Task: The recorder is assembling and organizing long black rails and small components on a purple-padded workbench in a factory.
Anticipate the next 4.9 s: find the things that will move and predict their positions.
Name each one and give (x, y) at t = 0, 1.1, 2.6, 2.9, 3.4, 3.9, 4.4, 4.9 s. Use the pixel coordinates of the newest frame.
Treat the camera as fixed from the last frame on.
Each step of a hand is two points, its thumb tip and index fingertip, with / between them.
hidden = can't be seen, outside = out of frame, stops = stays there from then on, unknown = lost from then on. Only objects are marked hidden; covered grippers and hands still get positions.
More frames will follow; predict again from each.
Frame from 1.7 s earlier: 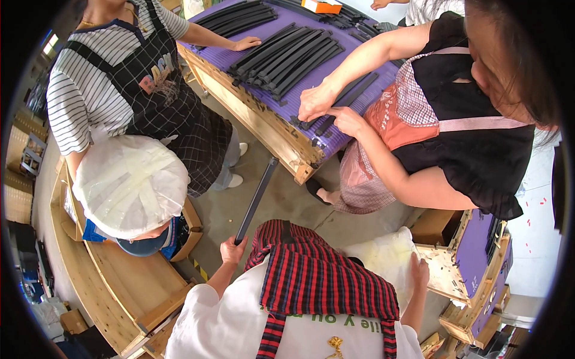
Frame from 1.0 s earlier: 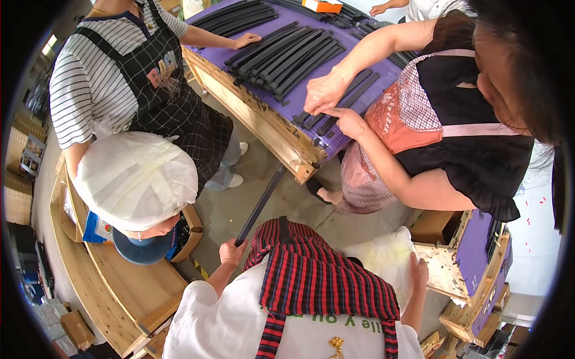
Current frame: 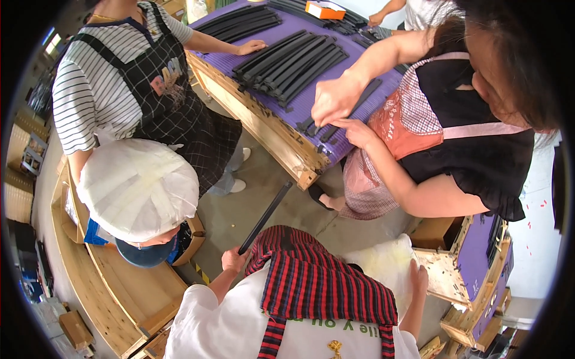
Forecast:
long black rail: (265, 218) (266, 225) (260, 232) (263, 228) (317, 241) (371, 252) (441, 275) (466, 273)
blue stool with white padded seat: (382, 268) (383, 269) (374, 298) (369, 310) (368, 326) (380, 347) (388, 356) outside
left hand: (249, 251)/(243, 251) (251, 252)/(243, 255) (243, 250)/(235, 248) (246, 245)/(240, 246) (290, 232)/(283, 229) (350, 253)/(343, 247) (421, 271)/(419, 265) (455, 269)/(456, 263)
right hand: (413, 260)/(419, 268) (413, 262)/(417, 269) (404, 301)/(405, 310) (396, 316)/(397, 325) (397, 328)/(391, 338) (398, 354)/outside outside outside

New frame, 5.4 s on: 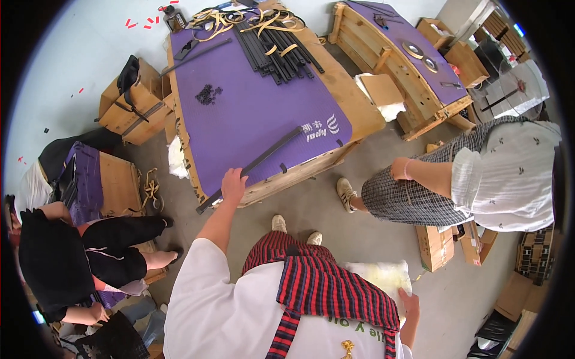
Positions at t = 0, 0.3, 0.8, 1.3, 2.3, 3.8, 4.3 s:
long black rail: (253, 165) (243, 153) stops
blue stool with white padded seat: (382, 284) (381, 282) (390, 251) (364, 230) (375, 245) (423, 160) (419, 112)
left hand: (246, 178)/(241, 170) (234, 170)/(230, 163) (243, 182)/(239, 172) (256, 280)/(257, 280) (240, 240)/(240, 239) (307, 147)/(305, 144) (314, 141)/(310, 138)
right hand: (400, 291)/(403, 291) (400, 289)/(403, 293) (408, 274)/(418, 277) (385, 227)/(398, 223) (393, 237)/(398, 235) (438, 152)/(440, 149) (428, 102)/(427, 101)

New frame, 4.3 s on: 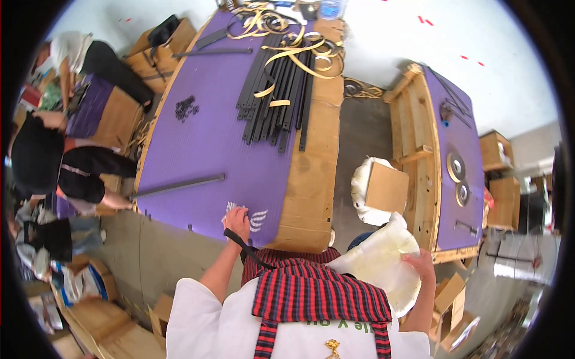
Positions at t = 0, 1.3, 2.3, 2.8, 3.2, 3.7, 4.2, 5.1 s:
blue stool with white padded seat: (384, 260) (409, 174) (425, 167) (401, 132) (392, 150) (368, 206) (351, 228) hidden
left hand: (247, 217)/(246, 211) (299, 245)/(287, 238) (301, 240)/(291, 235) (311, 232)/(297, 232) (296, 207)/(281, 200) (296, 216)/(283, 205) (297, 216)/(281, 207) (300, 208)/(286, 201)
right hand: (403, 259)/(406, 254) (419, 157)/(419, 151) (435, 149)/(434, 143) (406, 112)/(402, 108) (404, 131)/(401, 125) (381, 188)/(376, 188) (363, 219)/(360, 218) (324, 199)/(322, 198)

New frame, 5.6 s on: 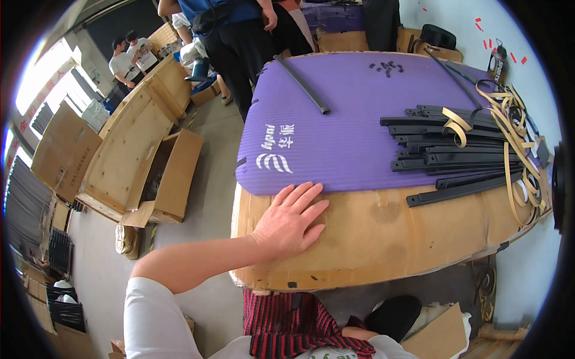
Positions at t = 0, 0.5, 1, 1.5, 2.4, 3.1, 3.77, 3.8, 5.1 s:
white padded stool with cardboard top: (438, 335) (438, 335) (438, 335) (430, 338) (441, 313) (481, 305) (490, 312) stops
left hand: (318, 229)/(325, 202) (304, 238)/(316, 212) (301, 207)/(309, 188) (297, 203)/(304, 186) (297, 208)/(303, 193) (286, 217)/(294, 203) (282, 325)/(283, 311) (273, 323)/(270, 307) (258, 349)/(256, 345)
right hand: (318, 283)/(318, 280) (312, 275)/(311, 273) (423, 352)/(423, 350) outside (425, 343)/(427, 340) (461, 323)/(453, 319) (393, 330)/(410, 318) (389, 334)/(408, 322) (381, 350)/(382, 346)

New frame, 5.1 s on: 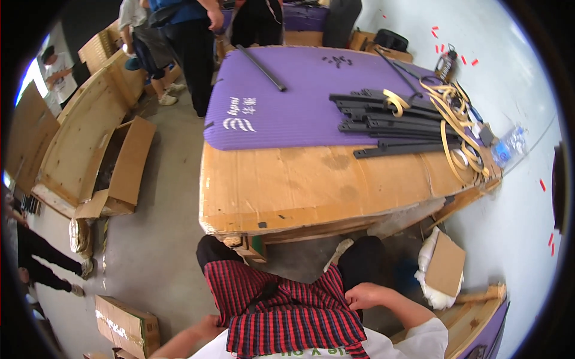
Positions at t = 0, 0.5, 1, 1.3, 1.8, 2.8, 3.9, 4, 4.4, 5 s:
long black rail: (261, 67) (261, 67) (261, 72) (273, 80) (284, 92) (240, 105) (240, 108) stops
left hand: (228, 328)/(224, 325) (308, 133)/(305, 119) (300, 138)/(298, 132) (295, 131)/(292, 125) (278, 116)/(275, 115) (263, 105)/(269, 112) (266, 110)/(268, 113) (268, 111)/(270, 113) (269, 117)/(268, 116) (269, 117)/(267, 116)
right hand: (351, 307)/(350, 305) (305, 119)/(305, 120) (276, 95)/(283, 92) (297, 97)/(292, 99) (322, 131)/(315, 135) (302, 129)/(307, 119) (302, 127)/(308, 122) (303, 126)/(307, 123) (300, 128)/(305, 128) (299, 132)/(305, 128)

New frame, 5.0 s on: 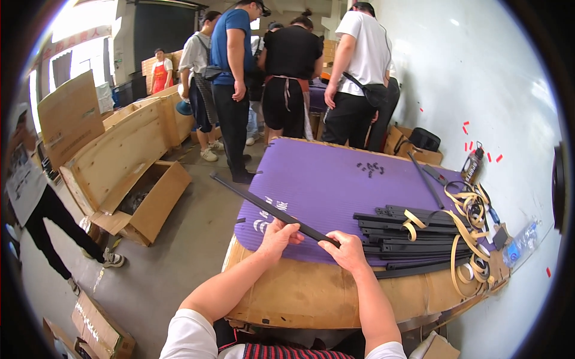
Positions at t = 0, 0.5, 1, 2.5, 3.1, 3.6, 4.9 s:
long black rail: (275, 212) (277, 213) (277, 211) (284, 221) (275, 219) (278, 217) (267, 220)
left hand: (296, 225)/(295, 222) (296, 221)/(296, 222) (299, 221)/(300, 222) (320, 248)/(316, 253) (281, 211)/(288, 217) (267, 204)/(274, 213) (281, 221)/(282, 212)
right hand: (320, 244)/(328, 240) (322, 245)/(329, 241) (321, 246)/(330, 241) (324, 250)/(331, 241) (336, 231)/(347, 220) (352, 221)/(350, 213) (359, 219)/(354, 217)

